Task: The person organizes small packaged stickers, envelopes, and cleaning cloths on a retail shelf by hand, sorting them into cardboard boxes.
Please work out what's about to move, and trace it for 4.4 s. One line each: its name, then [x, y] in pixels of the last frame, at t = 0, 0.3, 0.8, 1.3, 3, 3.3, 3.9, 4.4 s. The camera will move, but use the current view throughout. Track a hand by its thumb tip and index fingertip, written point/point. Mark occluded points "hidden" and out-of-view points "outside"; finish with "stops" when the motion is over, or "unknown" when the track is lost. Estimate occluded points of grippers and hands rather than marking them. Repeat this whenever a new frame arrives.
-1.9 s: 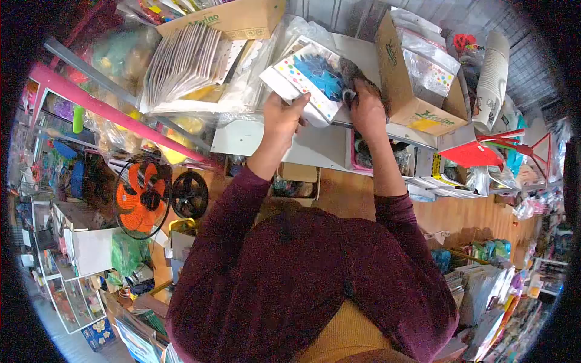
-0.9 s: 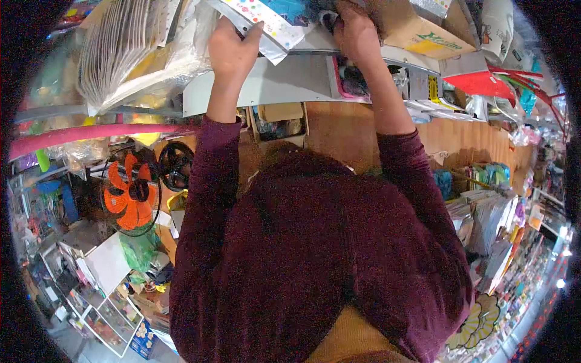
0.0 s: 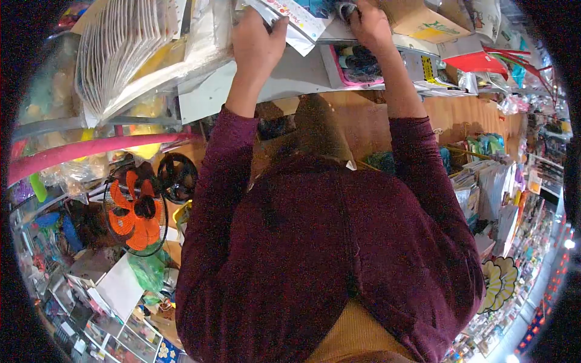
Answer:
gray cleaning cloth: [347, 9] [347, 7] outside outside outside outside stops
blue party banner packet: [300, 14] [298, 7] outside outside outside [305, 9] [313, 25] [306, 9]
left hand: [282, 16]/[266, 8] [289, 18]/[270, 14] [289, 19]/[274, 9] [285, 19]/[273, 11] [287, 12]/[274, 18] [286, 14]/[272, 20] [283, 15]/[272, 14] [285, 14]/[275, 19]
right hand: [356, 8]/outside [354, 9]/outside [355, 12]/outside [357, 14]/outside outside [341, 4]/outside outside outside

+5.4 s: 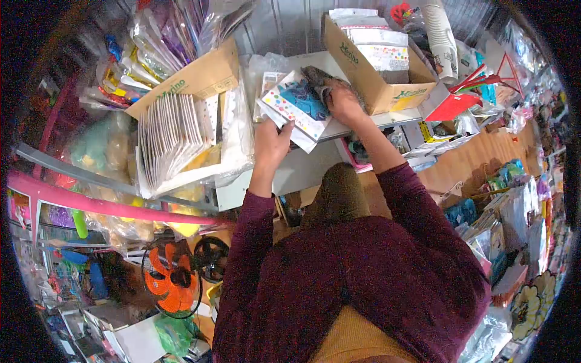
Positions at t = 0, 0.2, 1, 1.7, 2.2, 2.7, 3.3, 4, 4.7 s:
gray cleaning cloth: [322, 82] [321, 81] [324, 81] [316, 82] [388, 64] [308, 90] [337, 99] [328, 89] [328, 92]
blue party banner packet: [298, 106] [297, 106] [297, 107] [296, 108] [306, 101] [301, 123] [378, 26] [393, 47] [392, 66]
left hand: [291, 124]/[286, 126] [292, 122]/[287, 128] [291, 123]/[286, 123] [290, 123]/[284, 127] [279, 125]/[285, 116] [289, 143]/[292, 136] outside [381, 14]/[378, 13] [382, 44]/[383, 27]
right hand: [330, 96]/[328, 79] [329, 98]/[326, 78] [330, 98]/[326, 81] [320, 94]/[314, 82] [381, 82]/[380, 61] [315, 116]/[308, 97] [339, 107]/[330, 92] [337, 104]/[328, 86] [338, 103]/[327, 84]

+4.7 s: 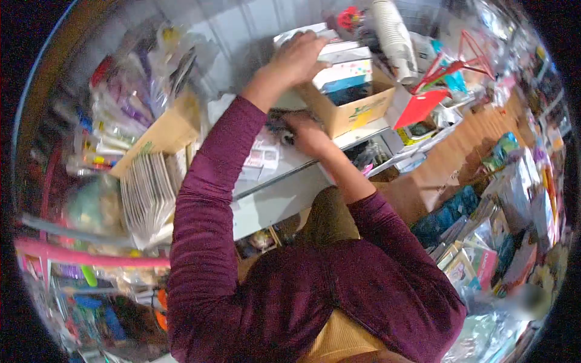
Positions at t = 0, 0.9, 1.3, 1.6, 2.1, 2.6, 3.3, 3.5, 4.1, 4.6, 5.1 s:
gray cleaning cloth: [286, 124] [277, 122] [278, 122] [284, 111] [242, 165] [243, 150] [269, 119] [270, 118] [276, 110] [287, 104] [254, 140]
blue party banner packet: [261, 156] [249, 148] [249, 145] [261, 151] [270, 145] [268, 146] [261, 148] [262, 148] [257, 143] [256, 145] [253, 153]
left hand: [325, 64]/[323, 44] [228, 164]/[210, 158] [225, 163]/[214, 152] [230, 171]/[223, 158] [231, 175]/[226, 167] [232, 175]/[228, 163] [239, 169]/[229, 158] [249, 167]/[229, 160] [243, 161]/[235, 152] [260, 176]/[264, 167] [264, 184]/[267, 177]
right hand: [297, 133]/[283, 116] [299, 134]/[286, 117] [300, 131]/[288, 115] [293, 128]/[286, 113] [246, 179]/[234, 164] [252, 161]/[240, 144] [274, 132]/[273, 119] [279, 130]/[276, 120] [289, 124]/[285, 108] [288, 119]/[284, 100] [265, 156]/[248, 141]

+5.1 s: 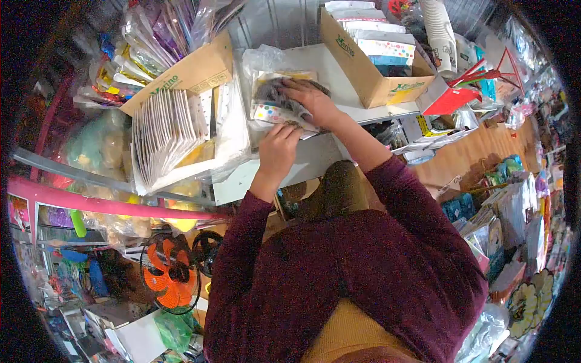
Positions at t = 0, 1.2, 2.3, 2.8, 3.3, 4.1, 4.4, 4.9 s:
gray cleaning cloth: [290, 93] [315, 82] [330, 89] [325, 87] [320, 85] [305, 78] [306, 78] [285, 98]
blue party banner packet: [285, 106] [394, 28] [392, 49] [374, 48] [388, 56] [381, 54] stops
yellow party banner packet: [268, 87] [268, 87] [268, 87] [268, 87] [268, 87] [268, 87] [288, 93] [286, 110]
left hand: [296, 137]/[300, 130] outside [398, 71]/[403, 72] [381, 64]/[380, 62] [394, 58]/[405, 51] [262, 131]/[251, 104] [275, 116]/[274, 98] [285, 140]/[287, 134]
right hand: [299, 111]/[285, 92] [316, 90]/[310, 75] [320, 90]/[310, 77] [312, 86]/[307, 80] [310, 86]/[305, 77] [320, 91]/[313, 74] [321, 86]/[314, 73] [306, 106]/[294, 94]

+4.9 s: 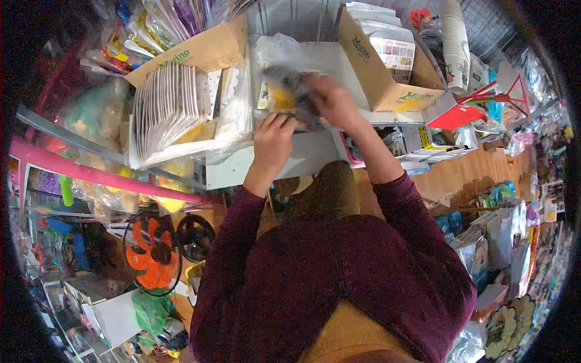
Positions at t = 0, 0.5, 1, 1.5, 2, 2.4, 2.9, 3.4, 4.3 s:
gray cleaning cloth: [295, 89] [305, 74] [375, 30] [290, 107] [327, 80] [326, 79] [333, 80] [337, 84] [322, 79]
yellow party banner packet: [292, 102] [299, 101] [300, 77] [305, 116] [305, 101] [388, 20] [404, 43] [399, 57] [398, 63]
left hand: [288, 130]/[291, 125] [288, 128]/[288, 125] [257, 95]/[250, 90] [277, 121]/[269, 103] [276, 109]/[271, 100] outside [396, 16]/[401, 9] [390, 34]/[402, 25] [281, 132]/[286, 117]
right hand: [314, 100]/[305, 86] [311, 82]/[303, 71] [380, 38]/[378, 23] [296, 127]/[286, 107] [333, 90]/[328, 77] stops

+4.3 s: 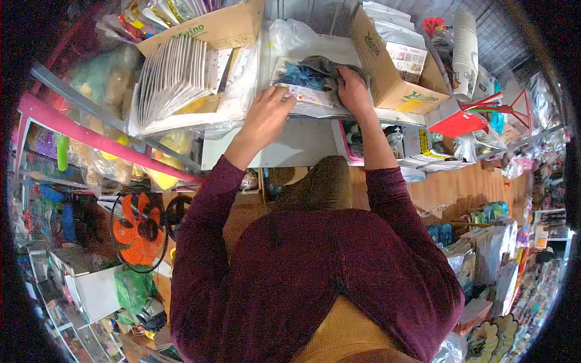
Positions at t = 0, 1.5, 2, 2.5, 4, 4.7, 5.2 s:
gray cleaning cloth: [330, 70] [331, 71] [332, 69] [332, 70] [324, 61] [315, 68] [298, 61]
left hand: [284, 115]/[290, 100] [289, 112]/[289, 105] [290, 111]/[288, 104] [290, 111]/[288, 104] [295, 111]/[295, 106] stops
right hand: [341, 78]/[337, 65] [341, 80]/[339, 67] [339, 79]/[340, 66] [342, 79]/[342, 66] [332, 69]/[325, 58] [313, 88]/[305, 75] [303, 79]/[292, 66]

